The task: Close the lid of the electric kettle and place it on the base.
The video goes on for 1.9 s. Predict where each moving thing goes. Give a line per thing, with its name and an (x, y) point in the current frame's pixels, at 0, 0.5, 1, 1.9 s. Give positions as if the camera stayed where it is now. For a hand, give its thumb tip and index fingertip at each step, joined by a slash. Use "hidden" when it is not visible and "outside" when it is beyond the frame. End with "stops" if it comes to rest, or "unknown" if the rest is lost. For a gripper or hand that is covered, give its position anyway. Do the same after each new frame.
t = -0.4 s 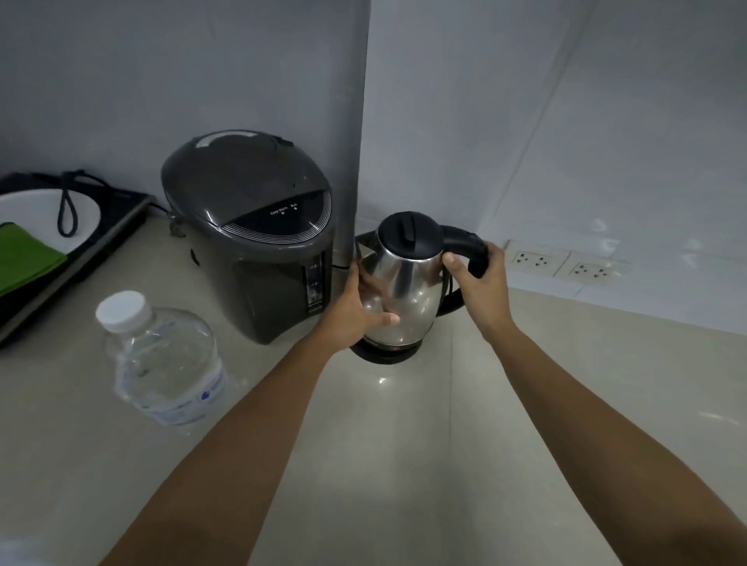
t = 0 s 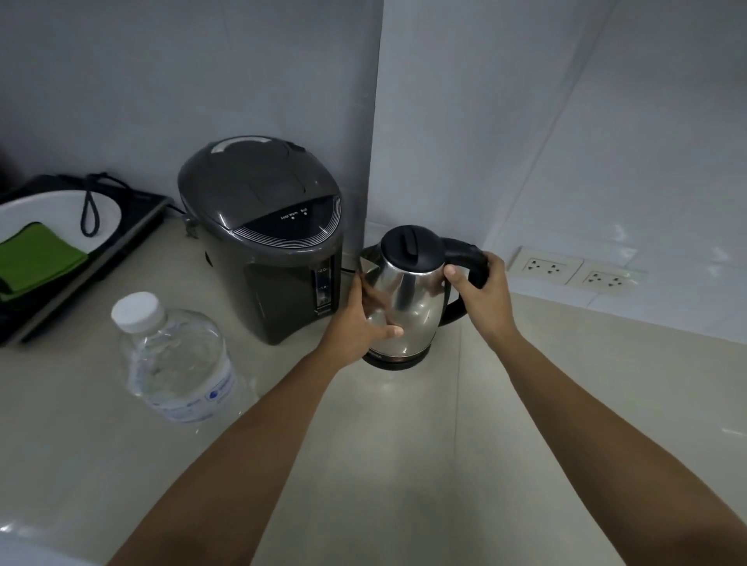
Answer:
left hand: (408, 334)/(370, 274) (391, 339)/(361, 274) (391, 339)/(354, 280) (378, 329)/(348, 284)
right hand: (447, 267)/(469, 252) (436, 275)/(462, 261) (475, 253)/(465, 263) (471, 266)/(471, 263)

